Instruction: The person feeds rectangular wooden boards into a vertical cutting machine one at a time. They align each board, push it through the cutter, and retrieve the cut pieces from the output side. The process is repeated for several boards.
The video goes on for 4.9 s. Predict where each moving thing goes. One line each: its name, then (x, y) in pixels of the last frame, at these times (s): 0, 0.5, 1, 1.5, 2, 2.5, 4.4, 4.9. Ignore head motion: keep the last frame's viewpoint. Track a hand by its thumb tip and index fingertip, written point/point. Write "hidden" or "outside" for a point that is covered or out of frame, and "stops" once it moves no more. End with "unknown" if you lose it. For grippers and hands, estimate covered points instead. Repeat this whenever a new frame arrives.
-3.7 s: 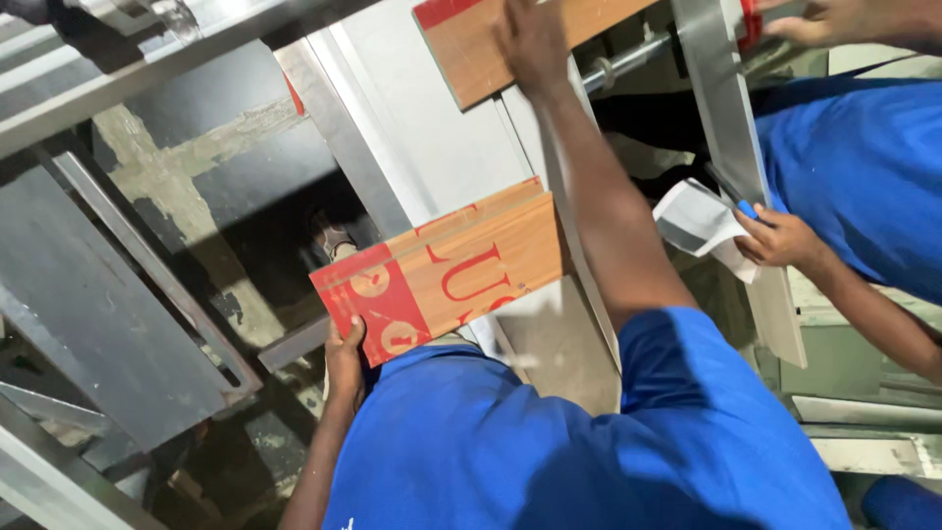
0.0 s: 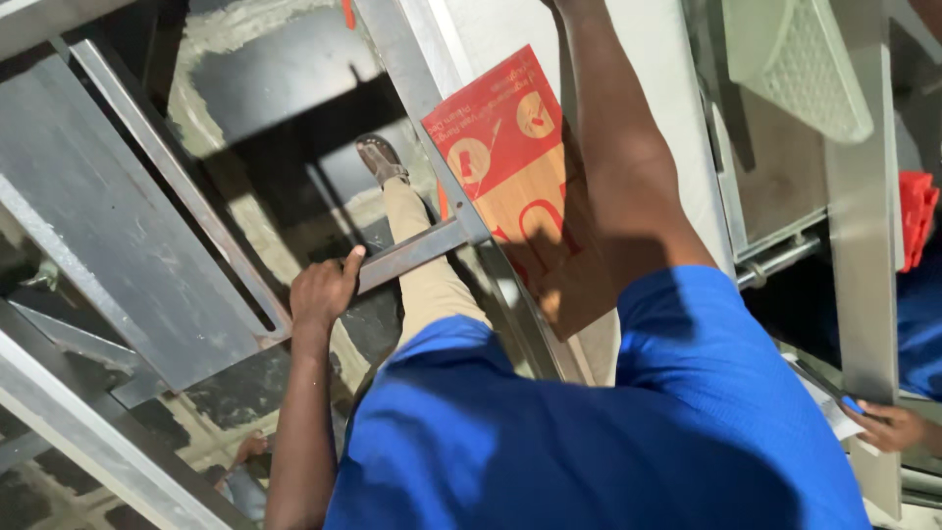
brown board with narrow red strip: hidden hidden hidden outside (559, 17) (589, 45) hidden hidden
metal sliding saw table with handle frame: (459, 224) (450, 210) (445, 197) (452, 195) (452, 250) (466, 277) (491, 297) (524, 271)
left hand: (358, 256)/(342, 280) (354, 243)/(348, 267) (349, 235)/(344, 255) (345, 239)/(334, 260) (413, 153)/(408, 125) (525, 105)/(498, 33) unknown

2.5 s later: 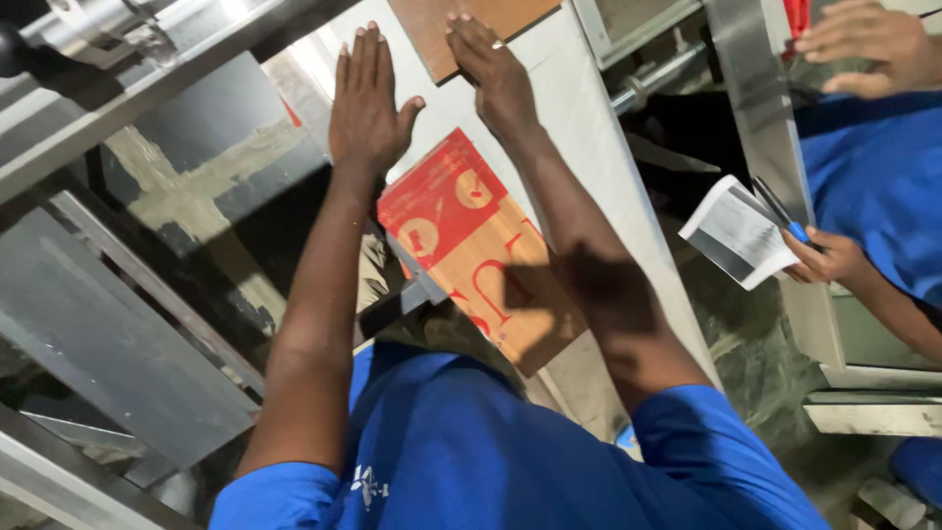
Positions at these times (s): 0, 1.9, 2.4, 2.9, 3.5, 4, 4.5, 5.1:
metal sliding saw table with handle frame: (419, 280) (461, 289) (488, 256) (471, 164) (395, 98) (444, 70) (402, 106) (421, 165)
right hand: (478, 62)/(448, 31) (585, 165)/(574, 147) (603, 141)/(587, 123) (575, 52)/(555, 37) (574, 121)/(575, 96) (564, 112)/(571, 92) (569, 138)/(582, 118) (600, 232)/(617, 207)

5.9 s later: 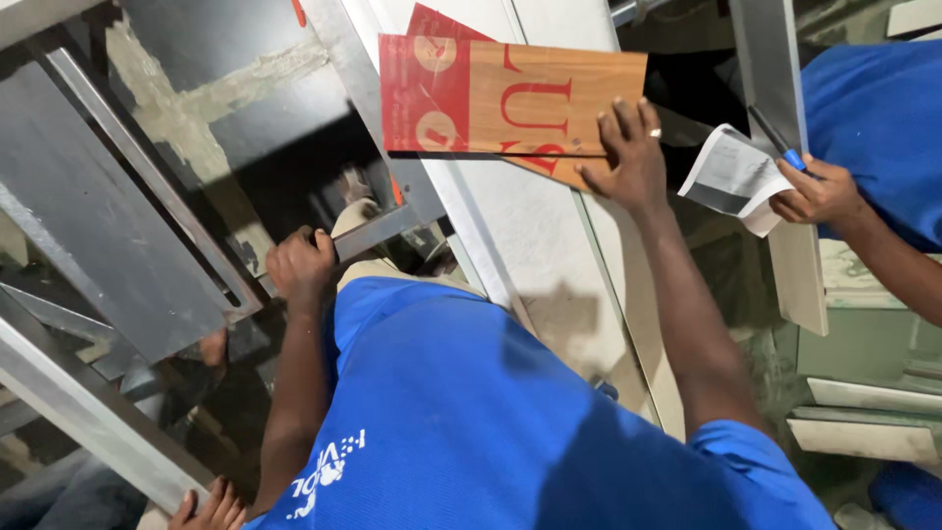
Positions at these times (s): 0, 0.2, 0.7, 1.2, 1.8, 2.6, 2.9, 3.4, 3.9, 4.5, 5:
wood-grain board with red end and LUS lettering: (512, 99) (517, 107) (541, 148) (541, 56) (527, 29) (468, 38) (464, 37) (451, 27) hidden hidden hidden
wood-grain board with red end and PL lettering: (552, 168) (552, 168) (552, 168) (552, 168) (561, 167) (587, 70) (585, 70) (582, 56) outside outside outside
metal sliding saw table with handle frame: (417, 199) (469, 209) stops
left hand: (316, 231)/(306, 230) (319, 200)/(304, 189) (441, 126)/(397, 83) (439, 51)/(392, 16) (425, 164)/(383, 114) (483, 181)/(406, 103) (481, 181)/(408, 94) (474, 173)/(408, 77) (538, 121)/(480, 26) (536, 108)/outside (532, 87)/outside
right hand: (584, 172)/(601, 121) (593, 150)/(635, 89) (612, 186)/(642, 157) (636, 60)/(661, 34) (543, 247)/(544, 213) (580, 105)/(594, 62) (580, 100)/(592, 58) (580, 84)/(595, 41) (603, 65)/(611, 29) (505, 46)/(518, 4) (499, 47)/outside

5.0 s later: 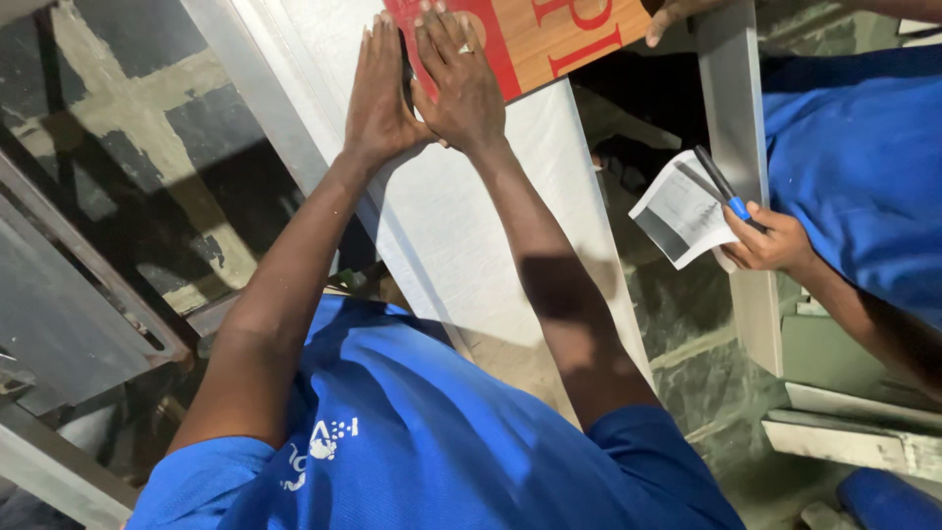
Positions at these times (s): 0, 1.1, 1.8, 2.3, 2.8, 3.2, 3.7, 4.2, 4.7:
wood-grain board with red end and PL lettering: (533, 29) hidden hidden hidden outside outside stops
metal sliding saw table with handle frame: (361, 228) (338, 188) (329, 152) (311, 135) (312, 131) (310, 131) (278, 188) (290, 310) (316, 360)
left hand: (453, 127)/(390, 23) (228, 222)/(216, 256) (229, 199)/(226, 238) (212, 189)/(218, 223) (213, 185)/(220, 220) (215, 181)/(219, 216) (209, 202)/(213, 230) (246, 296)/(247, 304) (269, 326)/(259, 336)

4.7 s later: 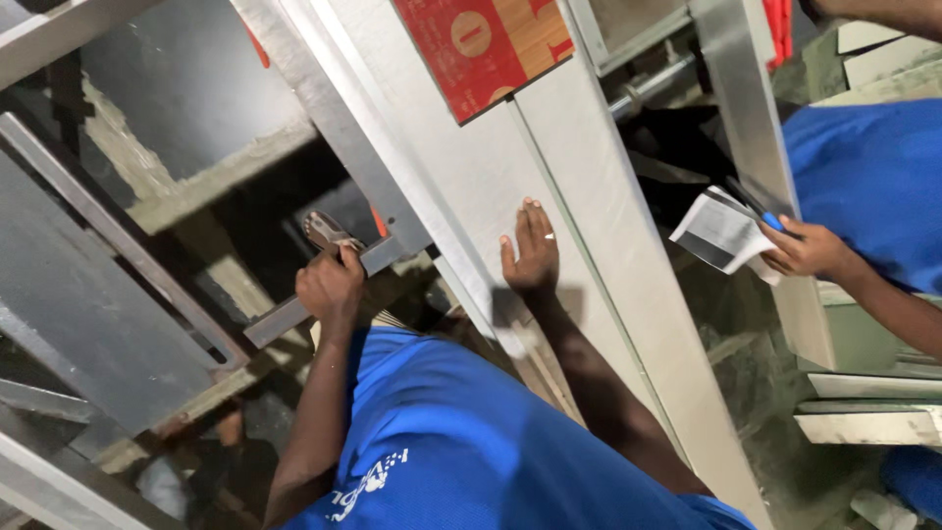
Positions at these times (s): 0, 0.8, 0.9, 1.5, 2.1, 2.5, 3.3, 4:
wood-grain board with red end and PL lettering: (493, 47) (546, 106) (543, 109) (577, 72) (603, 55) stops
metal sliding saw table with handle frame: (405, 233) (454, 220) stops
left hand: (345, 244)/(334, 260) (502, 168)/(467, 81) (508, 157)/(480, 72) (538, 93)/(513, 11) (566, 52)/(542, 4) (571, 58)/(540, 1) (579, 95)/(555, 8) (587, 74)/(564, 7)
right hand: (508, 238)/(521, 212) (588, 182)/(617, 132) (585, 173)/(608, 121) (606, 104)/(609, 99) (613, 70)/(614, 73) (614, 63)/(616, 69) (619, 59)/(623, 52) (619, 51)/(617, 59)

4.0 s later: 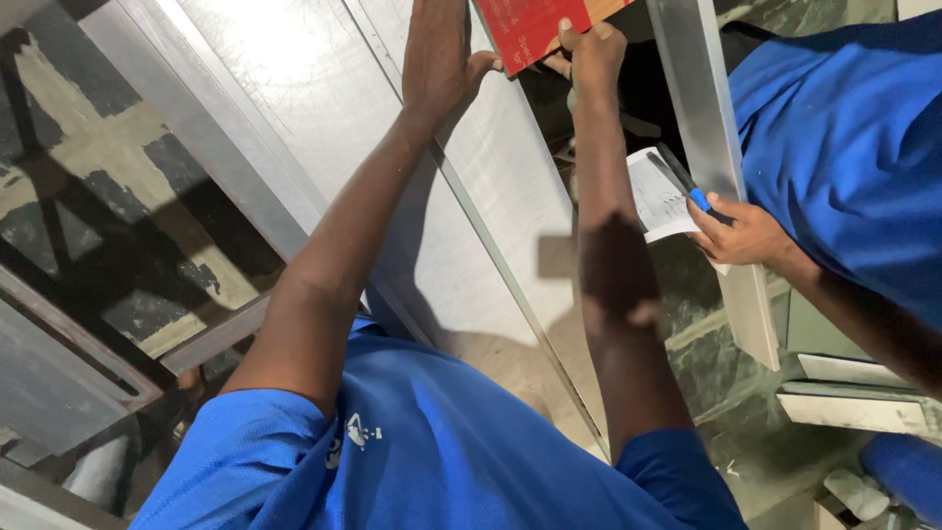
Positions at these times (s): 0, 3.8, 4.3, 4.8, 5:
metal sliding saw table with handle frame: (331, 265) (195, 221) (176, 143) (152, 119) (148, 108)
right hand: (564, 19)/(563, 29) (380, 198)/(389, 163) (329, 130)/(333, 97) (301, 89)/(304, 50) (299, 85)/(299, 45)

